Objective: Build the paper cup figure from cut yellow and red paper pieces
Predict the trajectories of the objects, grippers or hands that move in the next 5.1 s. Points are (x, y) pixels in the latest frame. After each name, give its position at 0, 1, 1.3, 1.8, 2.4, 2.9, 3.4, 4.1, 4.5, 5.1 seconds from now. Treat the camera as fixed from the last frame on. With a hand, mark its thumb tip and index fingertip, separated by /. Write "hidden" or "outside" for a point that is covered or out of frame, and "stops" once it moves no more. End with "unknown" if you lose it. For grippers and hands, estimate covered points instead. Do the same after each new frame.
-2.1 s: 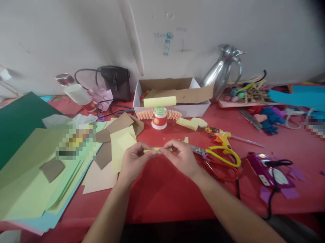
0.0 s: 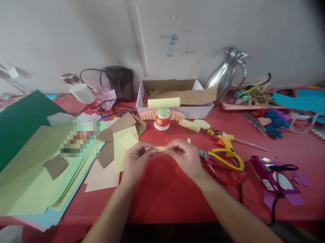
narrow yellow paper strip: (160, 148) (159, 153) (157, 154) (145, 152) (148, 156) (150, 155) (155, 148) (158, 143) (161, 146) (161, 146)
folded yellow paper piece: (128, 140) (128, 140) (128, 140) (128, 140) (128, 140) (128, 140) (126, 141) (119, 139) (147, 153) (161, 150)
yellow rectangular paper sheet: (121, 149) (121, 149) (121, 149) (121, 149) (121, 149) (121, 149) (132, 151) (134, 148) stops
left hand: (156, 150)/(154, 148) (156, 151)/(158, 150) (152, 148)/(153, 145) (154, 147)/(153, 149) (148, 145)/(149, 147) (147, 144)/(148, 148) (131, 146)/(117, 136) (120, 140)/(121, 140) (145, 152)/(148, 154) (158, 158)/(156, 159)
right hand: (165, 149)/(167, 151) (164, 150)/(162, 154) (165, 151)/(165, 157) (155, 155)/(157, 159) (156, 155)/(157, 160) (159, 154)/(159, 159) (166, 147)/(164, 149) (165, 151)/(161, 147) (155, 166)/(147, 156) (167, 158)/(166, 158)

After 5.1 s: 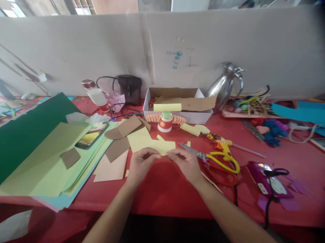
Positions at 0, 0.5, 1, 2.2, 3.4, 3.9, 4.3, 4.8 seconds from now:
folded yellow paper piece: (164, 147) (165, 145) (163, 147) (166, 154) (164, 153) (163, 157) (164, 154) (165, 156)
left hand: (160, 154)/(158, 155) (163, 149)/(162, 150) (161, 150)/(154, 141) (158, 150)/(156, 153) (158, 151)/(157, 151) (165, 156)/(166, 157) (163, 154)/(162, 155) (160, 156)/(162, 154)
right hand: (168, 154)/(167, 155) (170, 149)/(172, 152) (169, 150)/(175, 149) (172, 153)/(169, 152) (169, 151)/(170, 149) (168, 155)/(169, 155) (170, 152)/(171, 153) (172, 155)/(170, 153)

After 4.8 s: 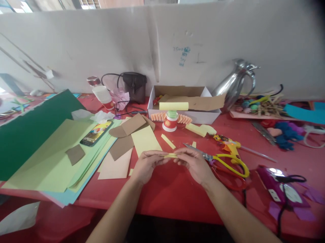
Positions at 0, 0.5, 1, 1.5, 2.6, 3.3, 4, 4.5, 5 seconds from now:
folded yellow paper piece: (171, 156) (173, 157) (171, 158) (174, 157) (178, 155) (178, 157) (157, 151) (160, 161) (157, 150)
left hand: (164, 156)/(166, 154) (168, 159)/(168, 155) (166, 158)/(169, 163) (168, 160)/(170, 164) (177, 158)/(178, 166) (179, 160)/(180, 168) (160, 153)/(161, 159) (160, 151)/(160, 155) (159, 153)/(160, 161)
right hand: (177, 155)/(175, 153) (175, 157)/(174, 156) (176, 156)/(175, 157) (180, 152)/(180, 153) (181, 151)/(181, 150) (181, 152)/(180, 152) (269, 131)/(260, 141) (283, 125)/(271, 135) (229, 172)/(214, 155)

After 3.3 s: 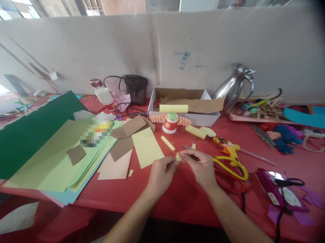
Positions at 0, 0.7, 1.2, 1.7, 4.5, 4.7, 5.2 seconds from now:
folded yellow paper piece: (177, 159) (157, 152) (159, 162) (157, 151) (157, 158) (191, 171) (192, 159)
left hand: (178, 161)/(179, 169) (160, 154)/(160, 160) (160, 152)/(159, 156) (159, 154)/(159, 162) (160, 163)/(160, 157) (188, 172)/(192, 180) (194, 160)/(195, 167)
right hand: (180, 154)/(180, 153) (266, 134)/(257, 144) (280, 128)/(268, 138) (228, 174)/(214, 157) (201, 174)/(195, 168) (196, 172)/(192, 166) (199, 156)/(197, 161)

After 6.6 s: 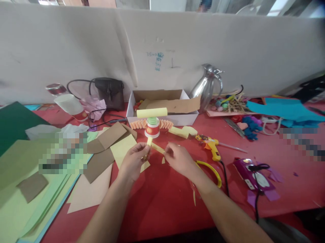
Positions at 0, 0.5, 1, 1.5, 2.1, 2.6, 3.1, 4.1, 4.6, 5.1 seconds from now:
narrow yellow paper strip: (158, 149) (152, 143) (154, 144) (152, 144) (154, 147) (154, 153) (153, 152) (154, 153) stops
folded yellow paper piece: (147, 148) (154, 152) (154, 155) (152, 158) (148, 157) (148, 154) (149, 154) (150, 154) (149, 154) (152, 153)
yellow hot glue gun: (211, 144) (211, 144) (211, 144) (211, 144) (211, 144) (210, 144) (201, 142) (176, 153) (188, 144) (202, 143)
left hand: (151, 146)/(148, 149) (157, 151)/(156, 153) (159, 152)/(158, 152) (159, 153)/(158, 155) (154, 150)/(150, 150) (154, 151)/(152, 152) stops
right hand: (167, 154)/(166, 154) (160, 152)/(161, 147) (162, 150)/(162, 147) (160, 151)/(160, 148) (161, 152)/(159, 150) (212, 151)/(210, 148) (197, 156)/(197, 153) (174, 160)/(173, 156) (185, 148)/(184, 153) (198, 141)/(198, 142)

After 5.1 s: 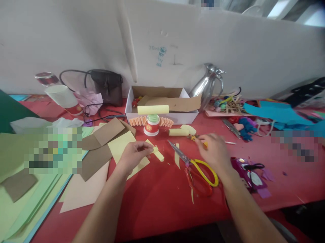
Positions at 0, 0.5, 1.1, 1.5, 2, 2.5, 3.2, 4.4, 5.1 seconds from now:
narrow yellow paper strip: (156, 151) (159, 160) (167, 143) (164, 147) (162, 148) (161, 149) (159, 146) (166, 160) (170, 160)
folded yellow paper piece: (151, 151) (156, 160) (161, 157) (160, 160) (160, 161) (159, 162) (158, 160) (153, 163) (155, 158)
yellow hot glue gun: (202, 142) (209, 143) stops
left hand: (154, 150)/(153, 150) (157, 159)/(159, 160) (160, 156)/(159, 153) (161, 157)/(158, 154) (161, 158)/(159, 153) (160, 159)/(159, 161) (163, 157)/(160, 158) (162, 156)/(160, 155) (163, 152)/(161, 152)
right hand: (198, 140)/(197, 141) (162, 162)/(165, 168) (167, 147)/(166, 151) (165, 151)/(165, 156) (164, 152)/(165, 157) (164, 154)/(164, 158) (165, 157)/(165, 155) (166, 150)/(166, 155) (163, 154)/(163, 152)

